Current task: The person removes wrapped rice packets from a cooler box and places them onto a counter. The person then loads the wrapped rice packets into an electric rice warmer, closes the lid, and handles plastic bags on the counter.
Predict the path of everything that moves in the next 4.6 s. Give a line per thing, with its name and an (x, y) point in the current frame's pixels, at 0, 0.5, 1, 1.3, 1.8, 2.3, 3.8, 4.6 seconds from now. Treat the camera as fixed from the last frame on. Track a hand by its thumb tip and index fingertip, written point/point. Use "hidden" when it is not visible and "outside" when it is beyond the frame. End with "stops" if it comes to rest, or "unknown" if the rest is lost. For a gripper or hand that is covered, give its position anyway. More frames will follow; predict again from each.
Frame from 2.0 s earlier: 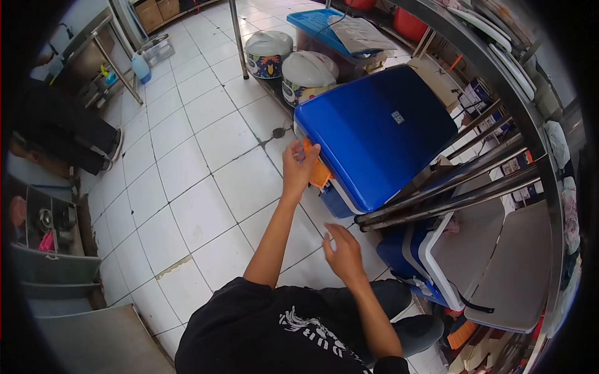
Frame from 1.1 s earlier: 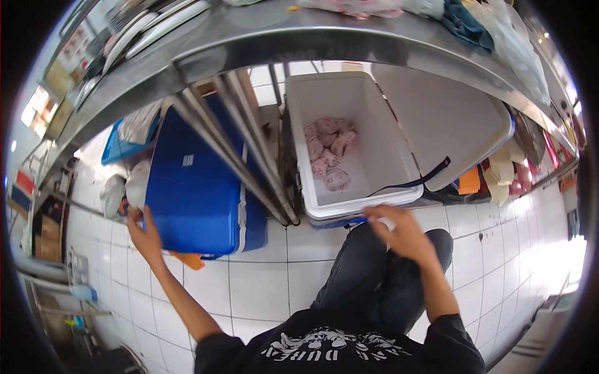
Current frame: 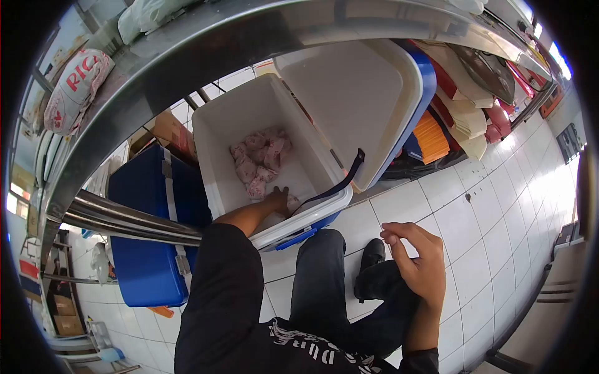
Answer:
wrapped rice packet: (290, 204) (300, 172) (319, 217) (312, 223) (315, 222) (316, 217) outside outside
left hand: (289, 218)/(283, 189) (293, 201)/(293, 154) (286, 214)/(315, 206) (276, 205)/(308, 202) (277, 203)/(313, 197) (289, 206)/(298, 190) (284, 174)/(278, 163) (271, 173)/(269, 170)
right hand: (393, 238)/(388, 228) (340, 221)/(346, 189) (330, 232)/(327, 196) (335, 250)/(322, 220) (344, 230)/(336, 218) (329, 252)/(320, 220) unknown

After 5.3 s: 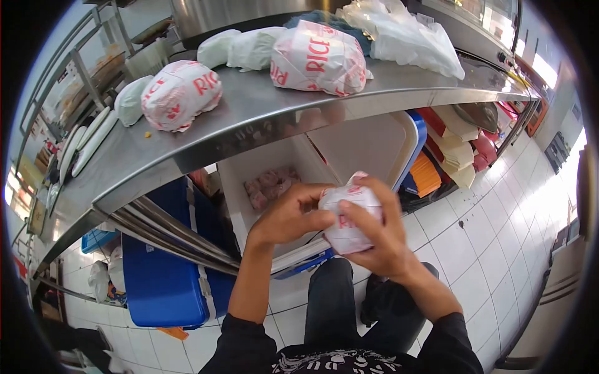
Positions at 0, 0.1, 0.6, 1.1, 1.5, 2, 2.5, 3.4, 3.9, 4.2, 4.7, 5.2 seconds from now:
wrapped rice packet: (351, 217) (392, 188) (398, 62) (383, 52) stops
wrapped rice packet: hidden hidden hidden (268, 207) (323, 201) (464, 94) (436, 59) stops
wrapped rice packet: hidden hidden (277, 229) (277, 229) (277, 229) (277, 229) (279, 234) (302, 110) (239, 79) stops
wrapped rice packet: hidden hidden hidden hidden hidden hidden hidden hidden hidden (288, 187) (296, 204) (308, 196)
left hand: (331, 219)/(346, 198) (300, 220)/(344, 187) (286, 206)/(279, 196) (277, 214)/(272, 198) (323, 198)/(328, 190) (309, 206)/(309, 199) (283, 247)/(282, 233) (314, 272)/(344, 208) (291, 195)/(288, 186) (292, 200)/(289, 185) (287, 217)/(297, 202) (291, 194)/(299, 170)
right hand: (339, 242)/(338, 205) (359, 213)/(388, 167) (383, 57)/(406, 50) (394, 203)/(394, 195) (358, 230)/(358, 196) (444, 101)/(472, 63) (454, 89)/(461, 62) (308, 144)/(339, 62) (348, 72)/(363, 28) (367, 78)/(380, 47) (383, 61)/(395, 31) (327, 228)/(307, 223)

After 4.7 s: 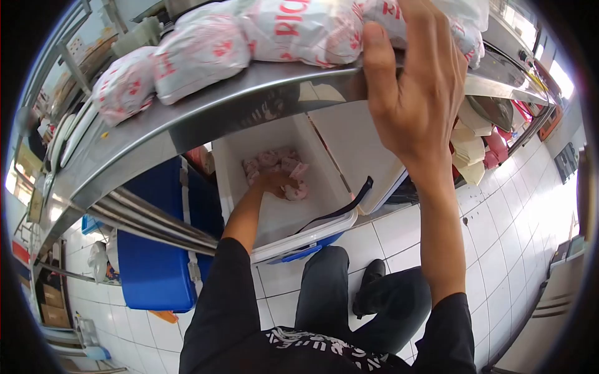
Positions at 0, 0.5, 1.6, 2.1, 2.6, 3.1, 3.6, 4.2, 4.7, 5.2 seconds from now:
wrapped rice packet: (295, 187) (296, 188) (366, 202) (366, 198) (365, 195) (337, 205) outside outside stops
wrapped rice packet: hidden hidden hidden hidden hidden hidden hidden hidden (266, 175) (301, 180)
left hand: (285, 200)/(296, 185) (273, 188)/(286, 159) (319, 211)/(309, 180) (320, 207)/(316, 192) (321, 210)/(323, 201) (333, 252)/(325, 193) (317, 200)/(316, 179) (276, 181)/(274, 172) (281, 181)/(276, 162) (291, 194)/(297, 179)
right hand: (389, 25)/outside (314, 229)/(288, 225) (394, 233)/(379, 189) (401, 222)/(381, 182) (395, 213)/(368, 183) (340, 247)/(358, 188) outside (377, 250)/(376, 233) (401, 230)/(399, 219) (376, 226)/(375, 215)

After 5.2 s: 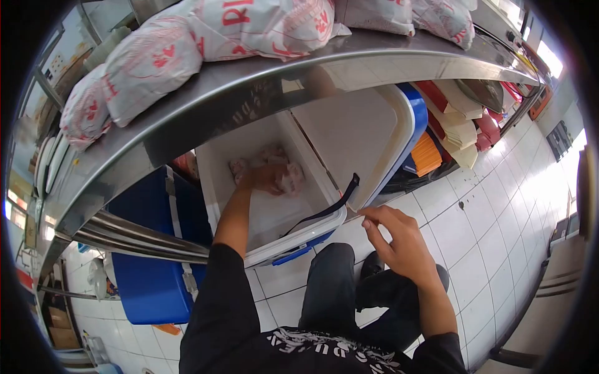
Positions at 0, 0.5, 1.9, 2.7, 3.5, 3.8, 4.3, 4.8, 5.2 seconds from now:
wrapped rice packet: (289, 179) (297, 185) (44, 228) (64, 146) (52, 156) (50, 159) (47, 165) (45, 171) (45, 171)
wrapped rice packet: hidden hidden hidden (274, 159) (151, 308) (40, 194) (58, 158) (64, 149) (66, 147)
right hand: (368, 226)/(366, 214) (321, 208)/(326, 179) (284, 241)/(268, 198) (278, 171)/(272, 161) (161, 327)/(117, 271) (41, 162)/(40, 141) (233, 189)/(237, 187) (246, 191)/(245, 181) (241, 196)/(244, 188)

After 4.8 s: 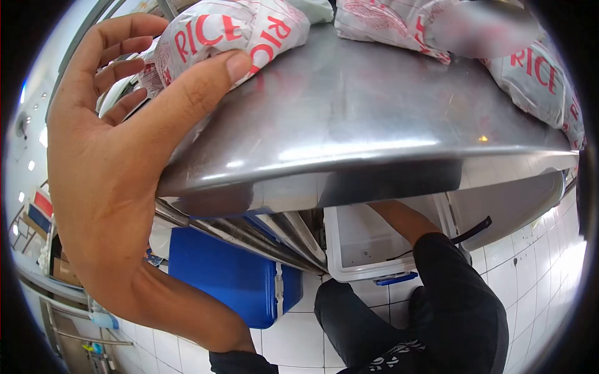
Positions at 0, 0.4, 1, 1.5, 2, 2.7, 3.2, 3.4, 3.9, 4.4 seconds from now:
wrapped rice packet: (229, 39) (231, 40) (240, 44) (244, 50) (208, 30) (165, 31) hidden hidden hidden hidden
wrapped rice packet: hidden hidden hidden hidden (349, 213) (390, 347) (417, 83) (409, 34) (454, 24) (434, 44)
left hand: (230, 74)/(144, 33) (227, 78)/(134, 36) (228, 75)/(140, 37) (224, 82)/(143, 39) (233, 74)/outside (173, 26)/outside unknown
right hand: (343, 198)/(343, 187) (339, 202)/(341, 195) (344, 199)/(347, 193) (349, 200)/(352, 198) (340, 218)/(353, 201) outside/(395, 280) unknown

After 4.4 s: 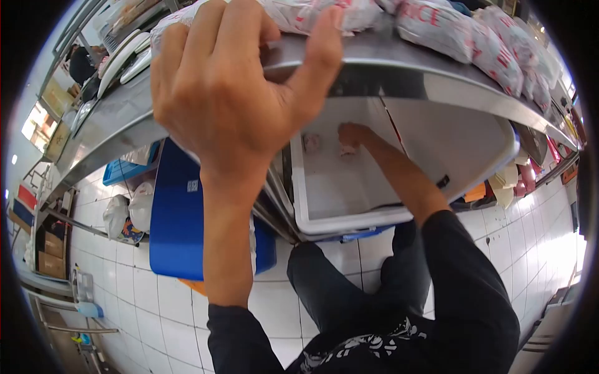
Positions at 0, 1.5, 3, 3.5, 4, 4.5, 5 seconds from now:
cooler box lid, blue with white underside: (454, 145) (454, 145) (454, 145) (449, 132) (347, 155) stops
wrapped rice packet: (312, 142) hidden (348, 224) (390, 295) (368, 306) (321, 275) (350, 265)
wrapped rice packet: (349, 146) hidden (332, 200) (417, 310) (417, 310) (424, 280) (451, 242)
left hand: (319, 21)/(276, 30) (310, 48)/(253, 2) (332, 241)/(340, 217) (400, 307)/(401, 299) (385, 309)/(388, 301) (355, 262)/(360, 258) (396, 241)/(395, 241)
right hand: (344, 149)/(348, 146) (348, 176)/(344, 162) (351, 262)/(353, 195) (469, 164)/(473, 159) (464, 223)/(467, 216) (425, 275)/(437, 275) (462, 240)/(459, 230)

